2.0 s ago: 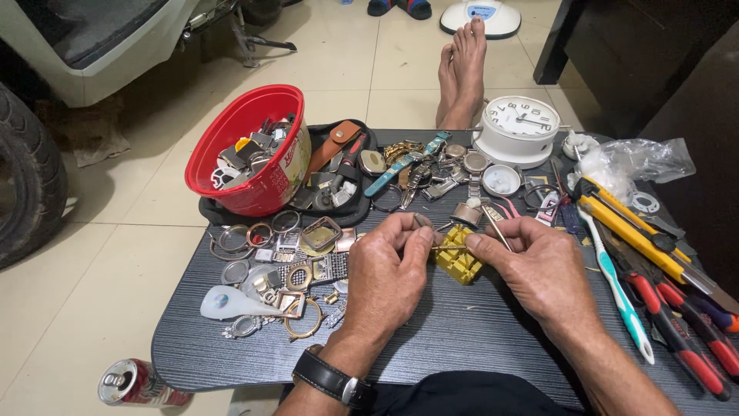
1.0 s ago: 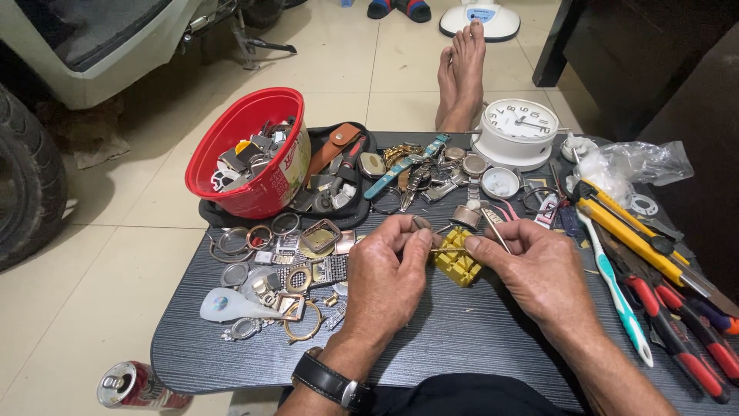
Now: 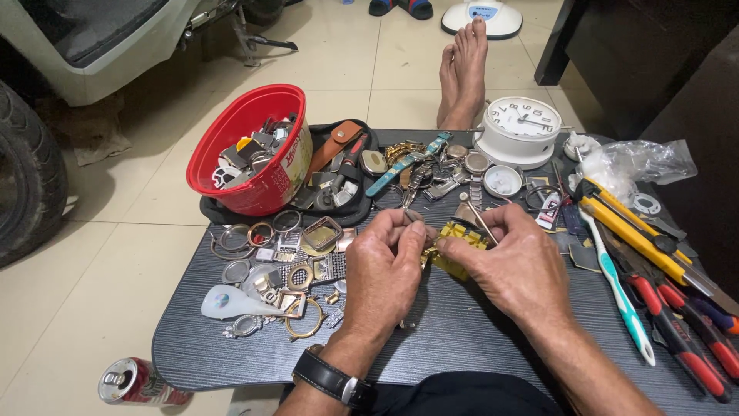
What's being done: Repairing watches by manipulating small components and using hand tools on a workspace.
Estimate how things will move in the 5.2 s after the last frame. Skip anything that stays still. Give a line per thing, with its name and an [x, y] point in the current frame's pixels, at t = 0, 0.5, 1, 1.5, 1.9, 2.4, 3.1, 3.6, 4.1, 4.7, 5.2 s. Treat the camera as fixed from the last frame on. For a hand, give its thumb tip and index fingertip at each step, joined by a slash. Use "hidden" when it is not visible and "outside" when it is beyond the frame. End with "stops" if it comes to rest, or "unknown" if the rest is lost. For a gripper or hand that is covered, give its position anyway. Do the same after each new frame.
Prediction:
gold bracelet watch: [428, 253] [427, 254] [428, 254] [426, 250] [423, 245] [423, 246] [432, 232] [440, 235] stops
left hand: [416, 229]/[424, 226] [418, 230]/[425, 228] [417, 230]/[425, 228] [412, 229]/[420, 225] [406, 228]/[413, 223] [406, 232]/[402, 205] [421, 243]/[429, 217] [428, 232]/[424, 212] [416, 223]/[418, 206] [417, 222]/[426, 213] [418, 223]/[427, 217]
right hand: [444, 248]/[483, 230] [443, 250]/[477, 232] [441, 248]/[473, 235] [442, 246]/[477, 235] [451, 240]/[475, 242] [453, 238]/[479, 242] [464, 235]/[493, 240] stops

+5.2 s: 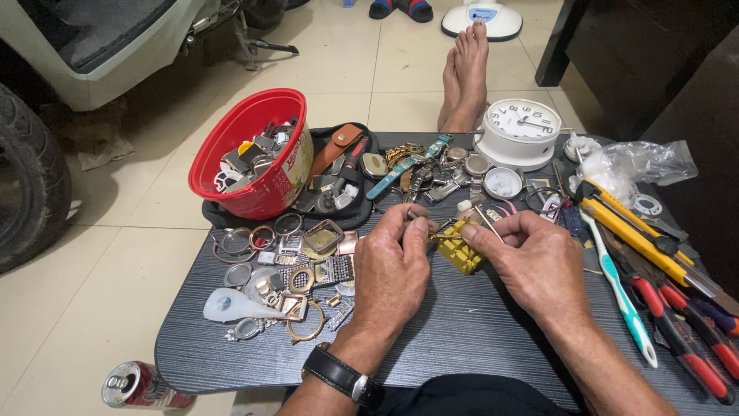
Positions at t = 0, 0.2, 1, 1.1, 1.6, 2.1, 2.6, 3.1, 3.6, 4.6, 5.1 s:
gold bracelet watch: [440, 236] [441, 236] [450, 237] [450, 239] [454, 237] [462, 238] stops
thin metal pin punch: [413, 216] [417, 215] [436, 219] [434, 217] [429, 214] [441, 216] [439, 216] [445, 217] [446, 220] [446, 219] [436, 214]
left hand: [420, 223]/[429, 217] [422, 220]/[431, 213] [436, 223]/[440, 234] [432, 218]/[438, 229] [438, 216]/[442, 217] [450, 221]/[456, 222] [447, 221]/[450, 225] [449, 223]/[455, 227] [454, 228]/[458, 228] [451, 227]/[457, 226] [444, 219]/[450, 221]
right hand: [467, 238]/[492, 238] [467, 238]/[492, 239] [470, 239]/[493, 240] [470, 240]/[493, 242] [479, 233]/[489, 239] [479, 243]/[489, 239] [481, 253]/[488, 234] [474, 253]/[476, 243] [468, 245]/[467, 236] [486, 244]/[484, 234] [479, 242]/[486, 236]

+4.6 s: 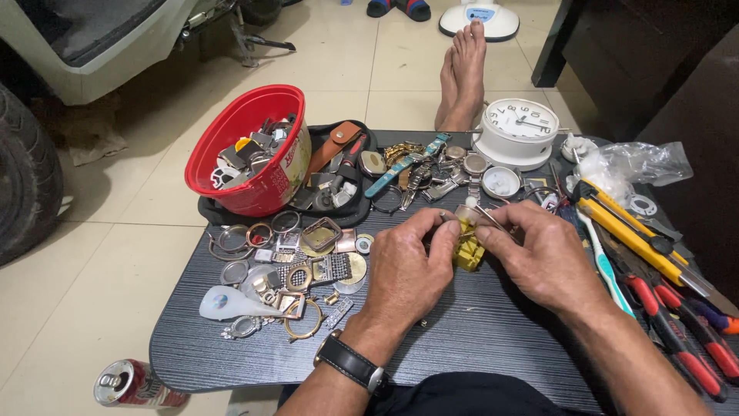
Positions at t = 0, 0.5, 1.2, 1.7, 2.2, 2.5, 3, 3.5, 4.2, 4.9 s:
small watchmaker's hammer: [494, 222] [492, 224] [496, 230] [498, 229] [499, 229] [498, 230] [499, 231] [489, 236] stops
gold bracelet watch: [465, 235] [460, 236] [460, 242] stops
thin metal pin punch: [446, 218] [436, 214] [441, 215] [435, 217] [435, 217] [436, 218] [433, 217] [427, 221] [418, 218] [434, 220]
left hand: [451, 226]/[457, 226] [444, 219]/[450, 221] [446, 225]/[456, 226] [439, 224]/[451, 227] [440, 225]/[449, 227] [444, 223]/[451, 225] [437, 225]/[447, 226] [428, 224]/[443, 225] [422, 221]/[420, 184] [446, 225]/[452, 225]
right hand: [485, 244]/[483, 234] [478, 242]/[485, 236] [477, 239]/[491, 234] [475, 241]/[482, 243] [472, 240]/[482, 242] [473, 242]/[484, 246] [473, 242]/[485, 244] [473, 251]/[486, 245] stops

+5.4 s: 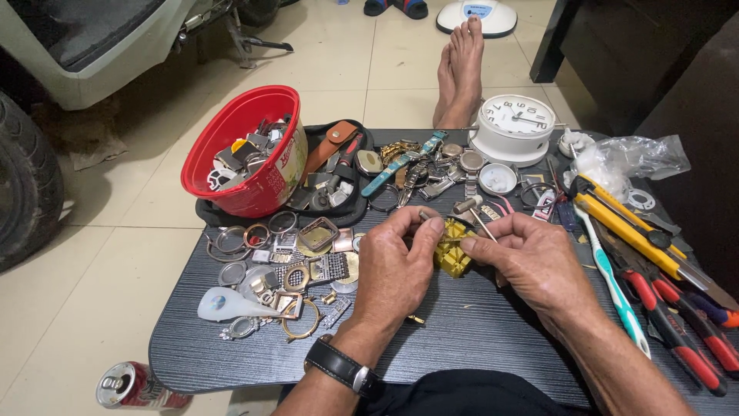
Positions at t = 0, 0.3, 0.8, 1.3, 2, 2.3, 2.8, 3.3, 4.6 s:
gold bracelet watch: [449, 239] [450, 239] [454, 240] [442, 242] [442, 239] [444, 240] [450, 234] [438, 280] [430, 257]
thin metal pin punch: [425, 216] [428, 217] [435, 221] hidden hidden hidden hidden hidden [404, 220]
left hand: [436, 222]/[443, 222] [438, 221]/[446, 225] [441, 225]/[447, 226] [411, 227]/[427, 213] [417, 248]/[424, 243] [415, 247]/[430, 241] [433, 230]/[438, 226] [468, 253]/[461, 249] [441, 270]/[427, 268]
right hand: [466, 249]/[484, 243] [467, 247]/[484, 244] [467, 247]/[483, 244] [467, 246]/[483, 244] [468, 243]/[480, 244] [471, 246]/[482, 244] [478, 234]/[482, 239] [480, 243]/[466, 233] [466, 239]/[473, 245]

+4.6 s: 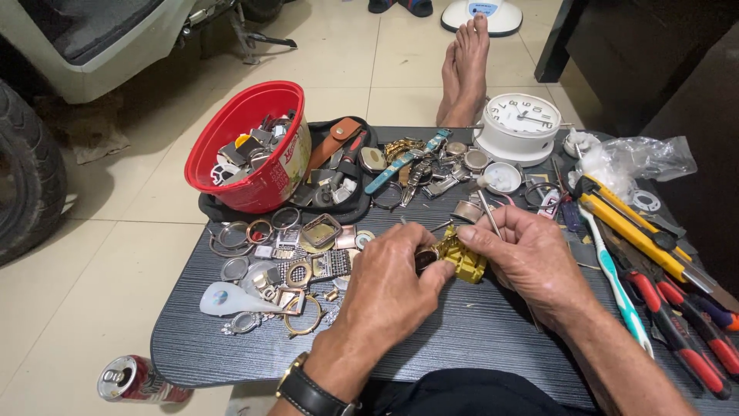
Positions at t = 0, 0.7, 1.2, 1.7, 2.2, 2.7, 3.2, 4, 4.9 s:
small watchmaker's hammer: [499, 233] [506, 235] [510, 234] [505, 234] [507, 238] [516, 235] [513, 236] [503, 232] [507, 233]
gold bracelet watch: [432, 254] [438, 239] [438, 242] [439, 251] [438, 255] [442, 246] [434, 247] [440, 242] [445, 240]
thin metal pin punch: [403, 220] [403, 220] [403, 220] [403, 220] [410, 209] [417, 199] [413, 197] [418, 212] [422, 215]
left hand: [443, 267]/[429, 265] [428, 248]/[429, 245] [428, 252]/[434, 244] [430, 263]/[436, 254] [432, 270]/[436, 258] [422, 224]/[430, 206] [400, 215]/[422, 195] [419, 225]/[421, 220] [426, 221]/[429, 224]
right hand: [468, 236]/[475, 243] [471, 235]/[473, 246] [477, 238]/[478, 242] [478, 245]/[474, 251] [480, 252]/[477, 238] [479, 236]/[484, 231] [463, 239]/[479, 234] [441, 241]/[477, 236] [454, 235]/[481, 231]

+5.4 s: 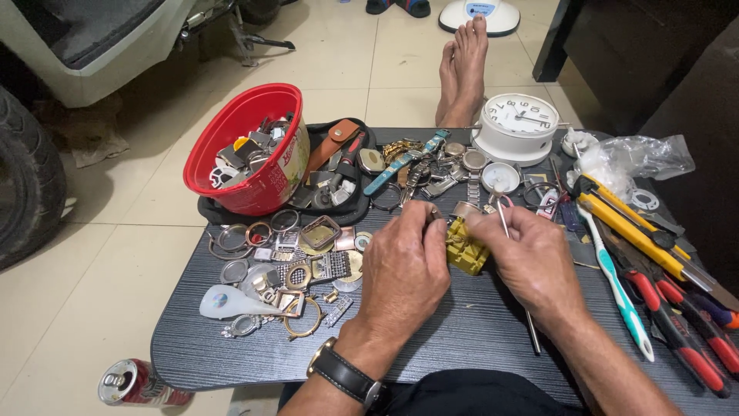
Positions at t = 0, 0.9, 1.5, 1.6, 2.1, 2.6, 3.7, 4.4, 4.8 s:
small watchmaker's hammer: [506, 231] [474, 208] [488, 231] [487, 231] [486, 232] [483, 232] [478, 192] [501, 214] [486, 230]
thin metal pin punch: [435, 215] [450, 221] [449, 225] [449, 225] [448, 226] [444, 227] [442, 227] [439, 228] hidden
left hand: [436, 221]/[440, 223] [445, 236]/[449, 229] [442, 242]/[444, 229] [441, 244]/[443, 230] [438, 241]/[447, 231] [437, 238]/[443, 231] [437, 246]/[440, 233] [435, 249]/[440, 227] [440, 231]/[445, 226]
right hand: [468, 220]/[478, 230] [489, 227]/[479, 219] [472, 243]/[475, 238] [471, 244]/[474, 240] [470, 248]/[472, 230] [470, 249]/[473, 229] [496, 220]/[485, 210] [475, 217]/[500, 215] [461, 238]/[474, 227]

